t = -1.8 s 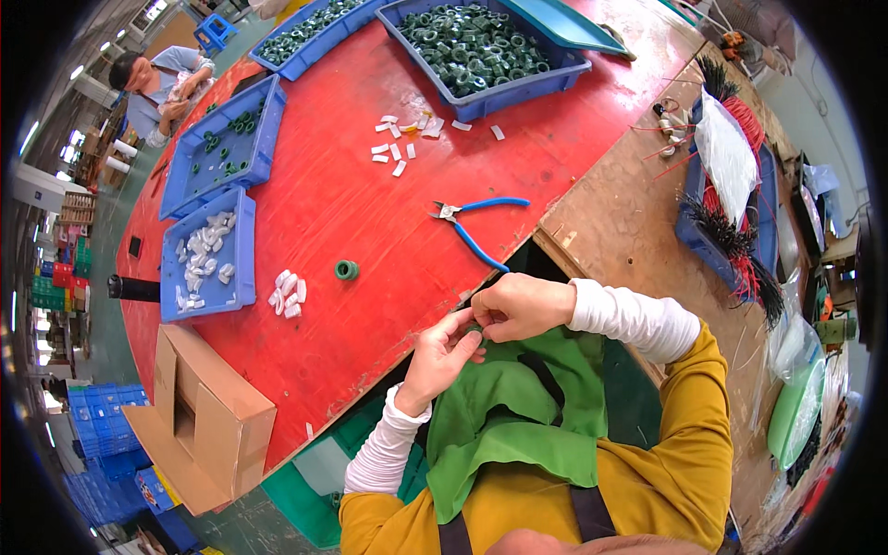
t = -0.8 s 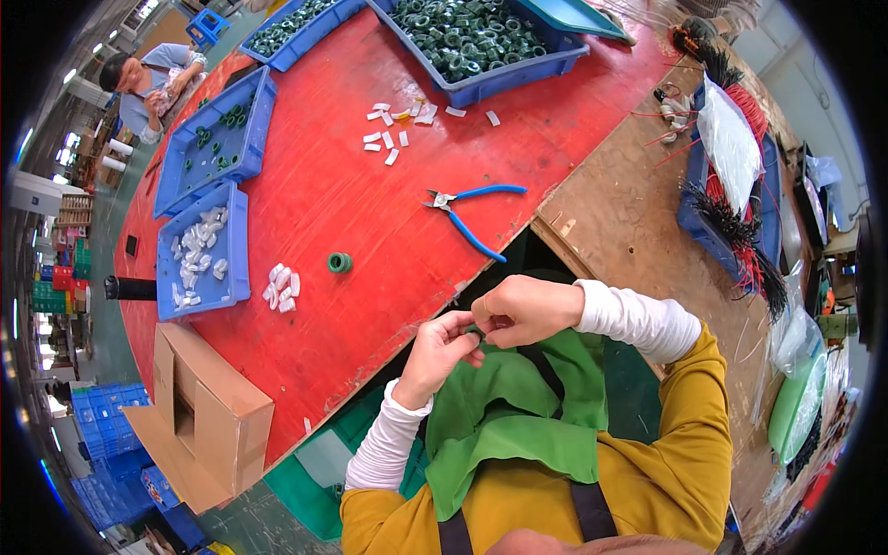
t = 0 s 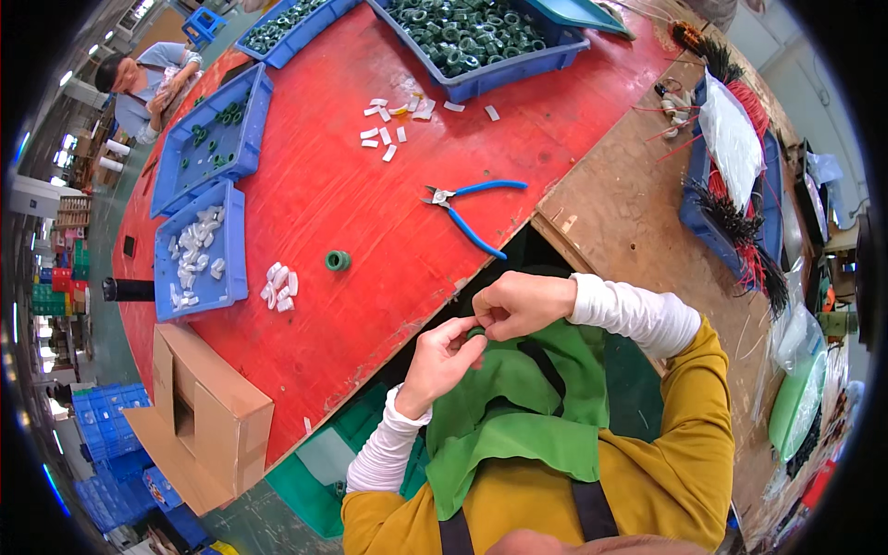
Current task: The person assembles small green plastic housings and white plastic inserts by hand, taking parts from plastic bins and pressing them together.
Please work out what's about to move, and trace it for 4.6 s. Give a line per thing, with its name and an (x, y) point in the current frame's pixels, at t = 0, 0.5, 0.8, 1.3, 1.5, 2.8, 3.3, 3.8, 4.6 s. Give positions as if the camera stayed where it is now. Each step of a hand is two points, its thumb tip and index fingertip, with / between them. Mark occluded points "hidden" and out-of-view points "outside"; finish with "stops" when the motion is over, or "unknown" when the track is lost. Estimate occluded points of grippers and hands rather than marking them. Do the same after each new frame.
small green plastic housing: (476, 333) (467, 346) (454, 343) (448, 340) (449, 338) (444, 323) (440, 313) (441, 310) (450, 322)
small white plastic insert: hidden (482, 328) (469, 310) (452, 324) (446, 329) (451, 341) (459, 353) (463, 342) (471, 322)
left hand: (486, 340)/(488, 319) (466, 344)/(459, 319) (448, 341)/(449, 334) (434, 340)/(439, 328) (434, 338)/(438, 326) (435, 328)/(436, 319) (432, 322)/(432, 312) (437, 317)/(433, 312) (443, 324)/(446, 307)
right hand: (499, 333)/(500, 325) (492, 328)/(482, 321) (477, 312)/(465, 304) (463, 318)/(452, 310) (460, 326)/(445, 320) (463, 344)/(461, 335) (460, 351)/(463, 349) (458, 348)/(454, 341) (466, 326)/(478, 316)

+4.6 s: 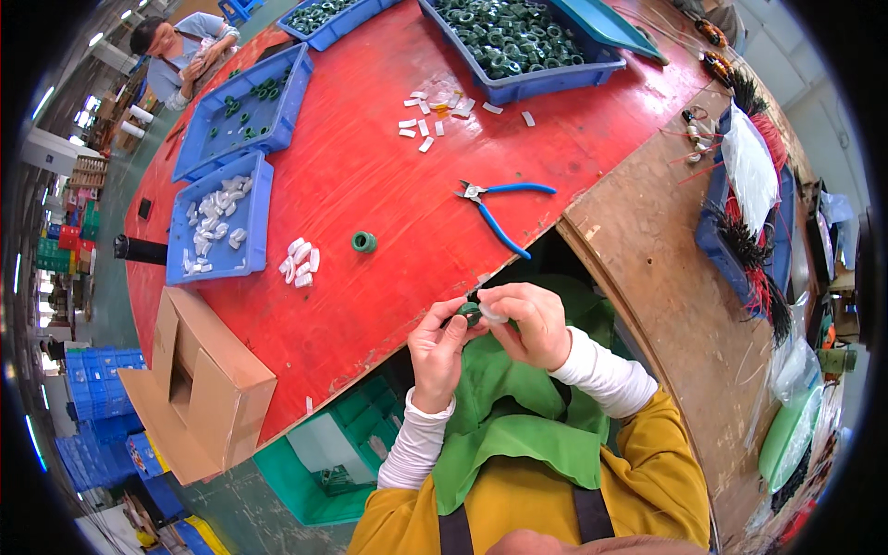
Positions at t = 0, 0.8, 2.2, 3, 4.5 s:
small green plastic housing: (469, 314) (481, 328) (476, 317) (476, 316) (476, 344)
small white plastic insert: (493, 314) (483, 299) (484, 332) (499, 338) (473, 326)
left hand: (462, 315)/(466, 299) (474, 331)/(477, 320) (467, 320)/(474, 306) (464, 319)/(464, 310) (471, 348)/(479, 338)
right hand: (486, 318)/(501, 307) (487, 311)/(492, 295) (492, 338)/(491, 321) (498, 344)/(509, 332) (476, 323)/(482, 312)

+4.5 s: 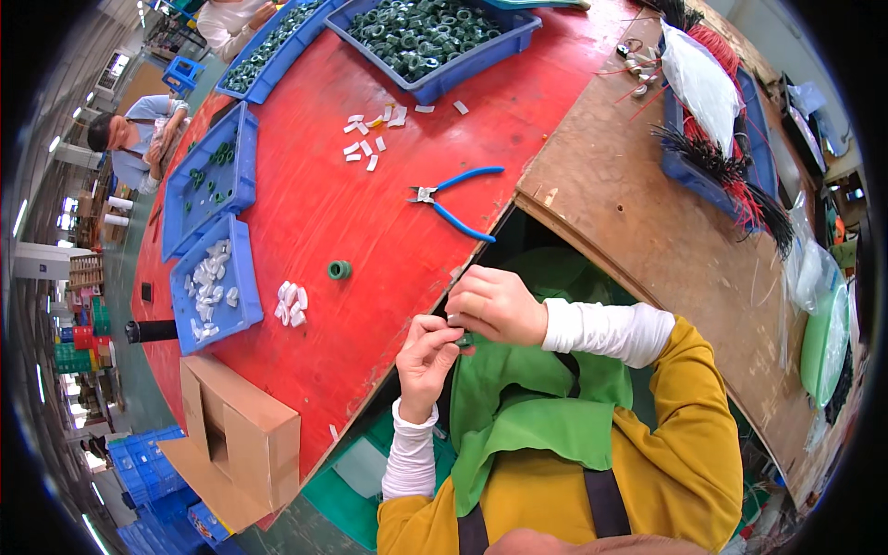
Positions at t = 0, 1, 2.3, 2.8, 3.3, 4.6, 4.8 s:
small green plastic housing: (463, 339) (460, 332) hidden (455, 321) (456, 318) stops
small white plastic insert: (455, 322) (458, 346) (472, 347) (464, 324) (463, 326) (483, 345) (487, 311)
left hand: (460, 344)/(465, 333) (446, 334)/(454, 319) (449, 327)/(481, 310) (466, 339)/(470, 325) (462, 324)/(461, 303) (447, 318)/(445, 307) (453, 321)/(451, 310)
right hand: (458, 318)/(460, 306) (477, 346)/(473, 327) (476, 360)/(477, 343) (469, 337)/(467, 315) (474, 336)/(468, 318) (482, 343)/(483, 334) (485, 321)/(486, 304)

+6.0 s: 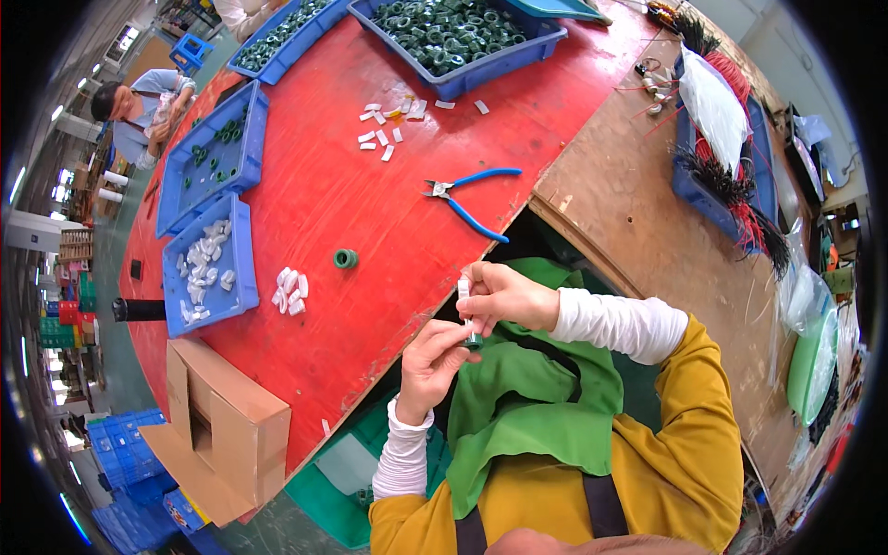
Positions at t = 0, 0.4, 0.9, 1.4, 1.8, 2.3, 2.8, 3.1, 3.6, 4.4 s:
small green plastic housing: (473, 341) (464, 354) (451, 367) (457, 363) (459, 354) (458, 341) (458, 326) (451, 312) (470, 327) (479, 331)
small white plastic insert: (463, 289) (466, 335) (458, 349) (459, 344) (458, 336) (454, 353) (464, 348) (458, 325) (469, 301) (477, 321)
left hand: (468, 348)/(472, 327) (459, 356)/(467, 342) (438, 367)/(451, 354) (446, 366)/(459, 356) (445, 355)/(459, 343) (443, 341)/(454, 328) (448, 327)/(456, 313) (443, 319)/(445, 306) (464, 329)/(467, 320) (472, 335)/(473, 325)
right hand: (463, 304)/(467, 298) (465, 320)/(458, 317) (471, 358)/(447, 335) (471, 350)/(454, 339) (467, 337)/(460, 323) (472, 348)/(469, 328) (477, 344)/(467, 334) (475, 333)/(473, 327) (473, 306)/(477, 297) (480, 314)/(475, 310)

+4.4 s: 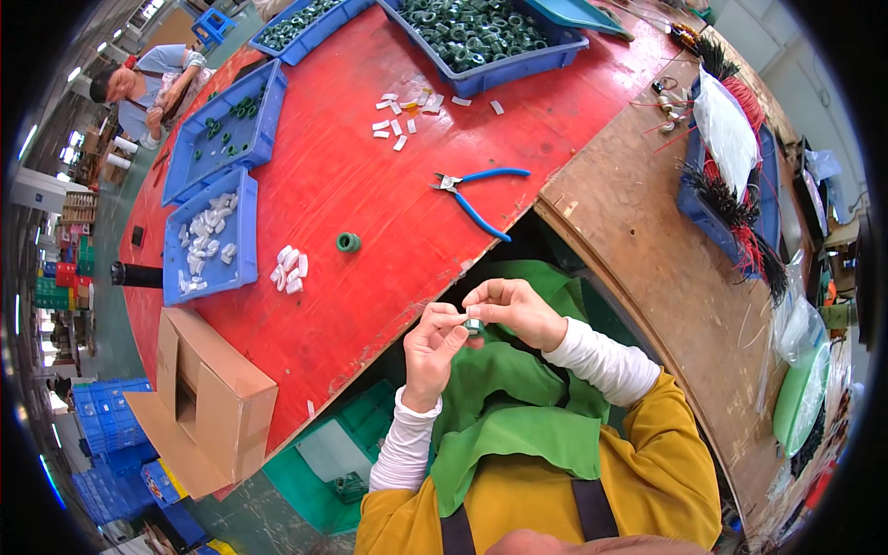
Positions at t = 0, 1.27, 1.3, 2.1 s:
small green plastic housing: (473, 326) (467, 302) (466, 303) (479, 328)
left hand: (465, 330)/(467, 320) (452, 308)/(457, 295) (453, 308)/(458, 295) (469, 326)/(474, 317)
right hand: (476, 309)/(471, 305) (483, 323)/(487, 318) (485, 318)/(491, 314) (484, 311)/(484, 299)

